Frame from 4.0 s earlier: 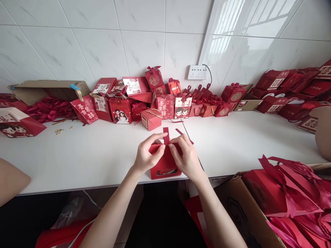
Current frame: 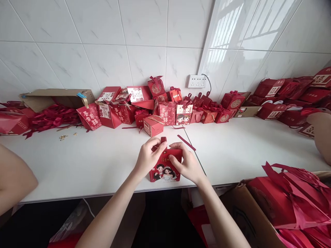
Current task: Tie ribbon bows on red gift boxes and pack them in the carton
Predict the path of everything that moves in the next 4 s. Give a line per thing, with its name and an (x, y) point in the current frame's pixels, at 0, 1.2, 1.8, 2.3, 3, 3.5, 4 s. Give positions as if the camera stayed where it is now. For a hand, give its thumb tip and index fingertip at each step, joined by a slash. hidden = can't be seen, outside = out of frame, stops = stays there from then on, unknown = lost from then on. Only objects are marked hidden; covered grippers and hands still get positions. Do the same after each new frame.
red gift box with bride and groom picture: (165, 166) (165, 167) (201, 171) hidden hidden outside outside
left hand: (166, 142)/(162, 150) (163, 152)/(163, 156) (161, 147)/(166, 149) (258, 227)/(278, 232) (255, 219)/(276, 224) (256, 219)/(277, 223) (256, 217)/(275, 221)
right hand: (171, 154)/(170, 148) (170, 152)/(171, 156) (217, 177)/(209, 169) unknown

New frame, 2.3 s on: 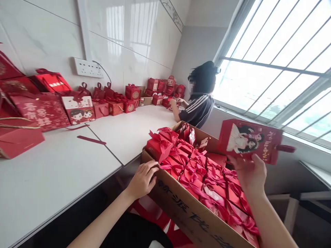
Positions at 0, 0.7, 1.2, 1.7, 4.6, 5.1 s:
red gift box with bride and groom picture: (249, 141) (226, 152) (218, 155) (215, 152) (216, 155) hidden
left hand: (154, 175)/(161, 169) (153, 171)/(160, 165) (153, 171)/(160, 165) (154, 170)/(160, 164) (199, 150)/(203, 142) (199, 148)/(204, 142)
right hand: (250, 152)/(247, 149) (206, 152)/(208, 154) (217, 155)/(220, 156) (213, 150)/(213, 150) (208, 143)/(208, 144) (200, 154)/(202, 149)

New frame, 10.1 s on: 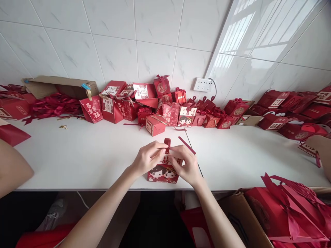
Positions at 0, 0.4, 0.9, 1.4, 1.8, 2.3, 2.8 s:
left hand: (163, 150)/(167, 148) (164, 151)/(172, 147) (164, 151)/(173, 145) (164, 151)/(172, 146) (166, 152)/(165, 140) (164, 152)/(164, 150) (164, 152)/(169, 149)

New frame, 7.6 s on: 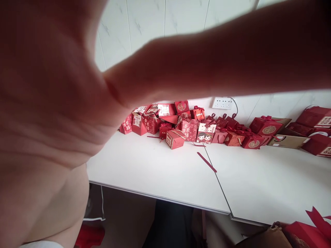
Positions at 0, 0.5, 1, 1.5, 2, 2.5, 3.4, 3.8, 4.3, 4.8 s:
faceted red gift box with ribbon bow and gold cord: (175, 138) (175, 138) (176, 138) (174, 141) (179, 159) (167, 154) (182, 161) (183, 161) (183, 162) (185, 164)

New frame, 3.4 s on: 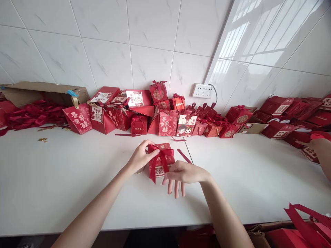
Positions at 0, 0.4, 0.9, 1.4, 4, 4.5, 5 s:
faceted red gift box with ribbon bow and gold cord: (161, 161) (162, 162) (162, 162) (164, 164) outside outside outside
left hand: (158, 150)/(155, 148) (154, 146)/(150, 152) (150, 148)/(144, 157) (145, 146)/(142, 154) unknown
right hand: (166, 172)/(169, 185) (168, 145)/(174, 154) (168, 151)/(175, 158) (166, 174)/(164, 146) outside unknown

